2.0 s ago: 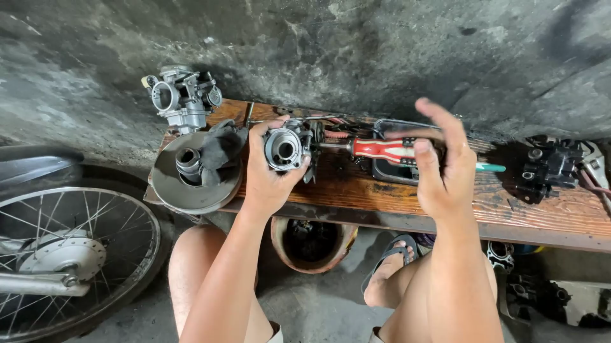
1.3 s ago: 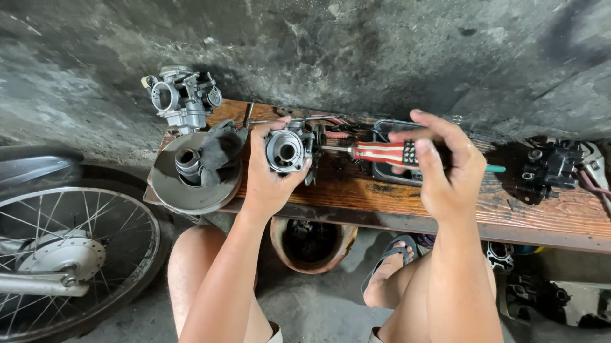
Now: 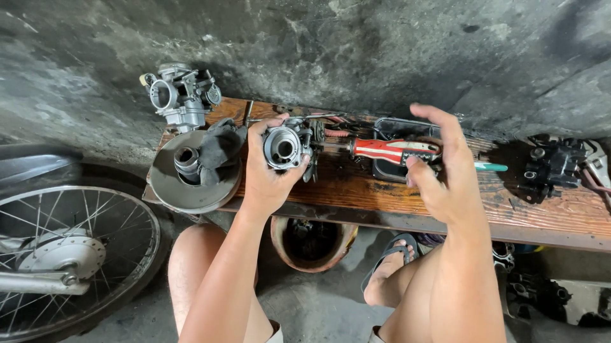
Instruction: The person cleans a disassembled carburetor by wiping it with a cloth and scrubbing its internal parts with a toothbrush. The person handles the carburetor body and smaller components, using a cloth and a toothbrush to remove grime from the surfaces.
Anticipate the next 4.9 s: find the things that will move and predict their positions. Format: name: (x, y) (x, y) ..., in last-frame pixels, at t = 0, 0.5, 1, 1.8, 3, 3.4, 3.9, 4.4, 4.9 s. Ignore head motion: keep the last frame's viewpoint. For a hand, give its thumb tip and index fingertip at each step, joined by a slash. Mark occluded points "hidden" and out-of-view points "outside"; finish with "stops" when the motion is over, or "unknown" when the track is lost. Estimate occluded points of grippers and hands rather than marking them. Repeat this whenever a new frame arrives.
right hand: (413, 160)/(413, 109) (412, 153)/(415, 109) (408, 159)/(419, 103) (406, 165)/(401, 111) (408, 149)/(416, 107) (412, 142)/(405, 119) (410, 145)/(407, 114) (403, 151)/(410, 117) (405, 148)/(408, 119)

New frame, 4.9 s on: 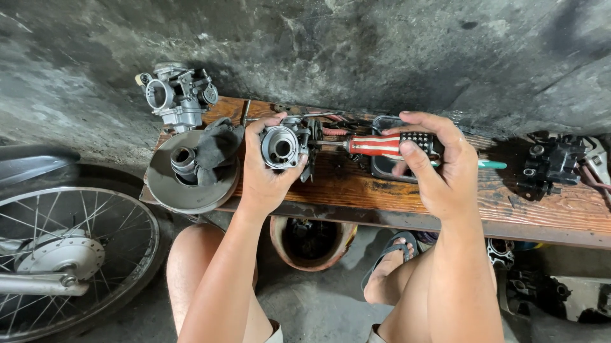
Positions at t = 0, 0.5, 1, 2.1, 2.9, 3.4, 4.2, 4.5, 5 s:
silver carburetor body: (288, 147) (290, 145) (286, 143) (295, 141) (305, 150) (301, 148) (318, 159) (318, 159) (314, 149)
screwdriver with stars-and-stripes handle: (375, 146) (403, 124) (348, 102) (343, 112) stops
left hand: (304, 159)/(276, 123) (305, 158)/(277, 121) (305, 150)/(275, 123) (287, 140)/(274, 115) (319, 162)/(292, 120) (320, 166)/(284, 118) (269, 156)/(271, 128) (288, 152)/(285, 132) (302, 140)/(298, 123)
right hand: (404, 147)/(407, 118) (438, 118)/(443, 111) (362, 110)/(367, 94) (339, 182)/(335, 176) (334, 187)/(332, 172) (329, 188)/(328, 165) (329, 194)/(343, 155) (328, 192)/(343, 163) (324, 186)/(342, 158)

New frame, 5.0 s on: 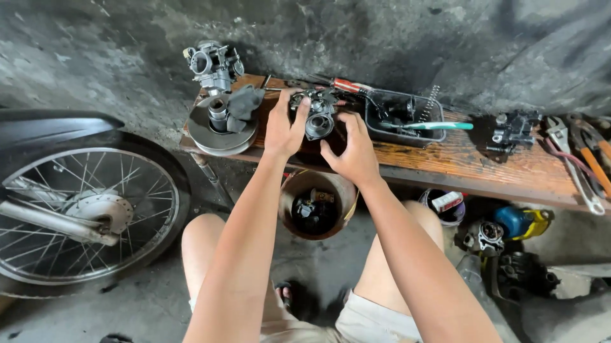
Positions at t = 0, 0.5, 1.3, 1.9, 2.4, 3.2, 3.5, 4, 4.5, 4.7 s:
silver carburetor body: (315, 112) (299, 144) (282, 110) (299, 104) (270, 86) (242, 84) (242, 84) (242, 84) (242, 84) (260, 79)
gray cloth: (243, 104) (243, 104) (243, 104) (228, 104) (282, 65) (345, 134) (325, 143) (328, 156) (347, 176) (356, 170)
left hand: (306, 101)/(303, 92) (288, 139)/(288, 125) (274, 103)/(266, 94) (284, 100)/(282, 93) (275, 87)/(276, 79) (317, 150)/(314, 148) (325, 140)/(325, 140) (338, 157)/(326, 142) (290, 96)/(235, 66) (284, 103)/(250, 76)
right hand: (322, 143)/(335, 119) (306, 183)/(320, 157) (307, 137)/(306, 121) (232, 99)/(237, 90) (316, 35)/(320, 5) (383, 137)/(376, 115) (335, 154)/(326, 125) (339, 160)/(334, 150) (362, 151)/(362, 149) (370, 154)/(371, 151)

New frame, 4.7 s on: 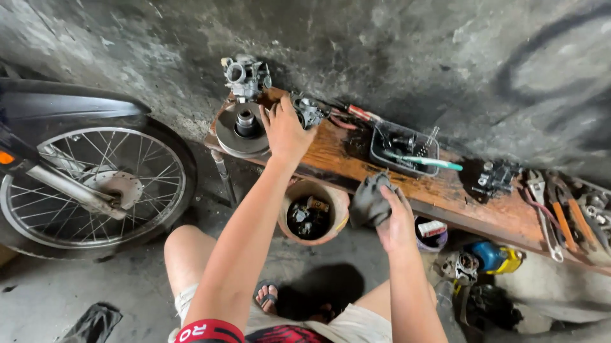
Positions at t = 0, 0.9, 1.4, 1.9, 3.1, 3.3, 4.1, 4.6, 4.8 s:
silver carburetor body: (306, 111) (315, 135) (309, 136) (312, 141) (309, 134) (313, 134) (317, 135) (317, 133) (317, 130)
gray cloth: (370, 199) (326, 164) (324, 172) (336, 183) (336, 201) (328, 207) (343, 205) (340, 164) (320, 194)
left hand: (313, 128)/(288, 99) (320, 156)/(313, 124) (325, 154)/(314, 122) (322, 155)/(315, 122) (331, 149)/(298, 120) (326, 151)/(299, 118) (328, 155)/(293, 112) (328, 156)/(295, 110) (317, 155)/(294, 111)
right hand: (385, 187)/(386, 184) (328, 148)/(328, 137) (329, 141)/(324, 135) (348, 164)/(348, 151) (335, 211)/(344, 172) (347, 196)/(356, 190) (368, 187)/(376, 170) (346, 139)/(352, 145) (317, 150)/(319, 158)

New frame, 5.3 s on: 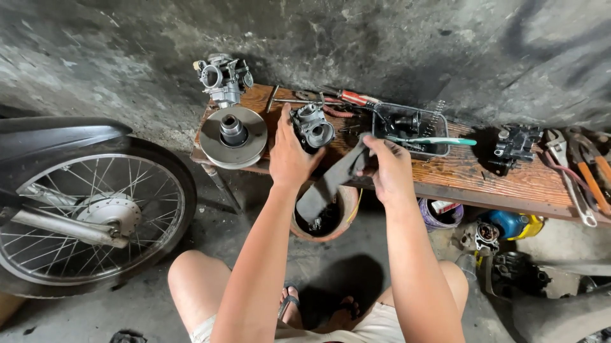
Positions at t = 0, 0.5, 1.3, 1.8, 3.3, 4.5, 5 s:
gray cloth: (333, 178) (321, 163) (326, 177) (314, 133) (315, 139) (327, 160) (328, 160)
left hand: (323, 149)/(286, 106) (318, 153)/(285, 103) (312, 149)/(285, 105) (310, 145)/(288, 103) (310, 147)/(292, 111) (322, 146)/(292, 111) (322, 146)/(292, 107)
right hand: (365, 136)/(370, 150) (321, 147)/(319, 138) (313, 147)/(323, 133) (307, 148)/(317, 133) (309, 151)/(311, 139) (320, 117)/(316, 112) (323, 107)/(320, 112)

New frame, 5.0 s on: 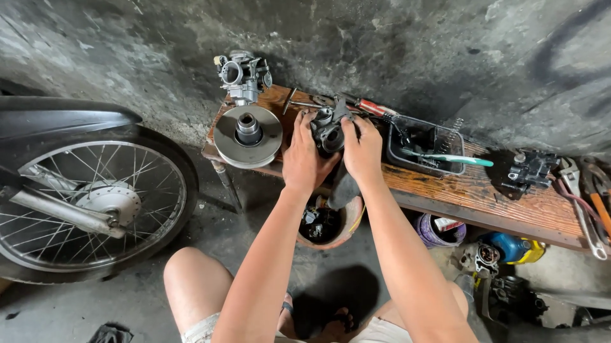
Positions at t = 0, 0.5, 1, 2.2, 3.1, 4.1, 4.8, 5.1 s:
silver carburetor body: (327, 130) (326, 128) (327, 129) (330, 136) (330, 136) (332, 142) (346, 150) (346, 145)
gray cloth: (344, 171) (337, 138) (340, 150) (340, 177) (338, 170) (289, 166) (322, 139) (322, 133)
left hand: (338, 156)/(311, 114) (335, 157)/(307, 117) (319, 146)/(311, 115) (343, 181)/(332, 171) (323, 171)/(324, 120) (290, 156)/(284, 149) (331, 147)/(327, 142) (329, 132)/(324, 131)
right hand: (345, 118)/(340, 122) (323, 134)/(326, 130) (328, 168)/(333, 171) (358, 160)/(361, 158) (348, 157)/(347, 153) (337, 164)/(344, 130) (329, 170)/(351, 134) (339, 157)/(359, 131)

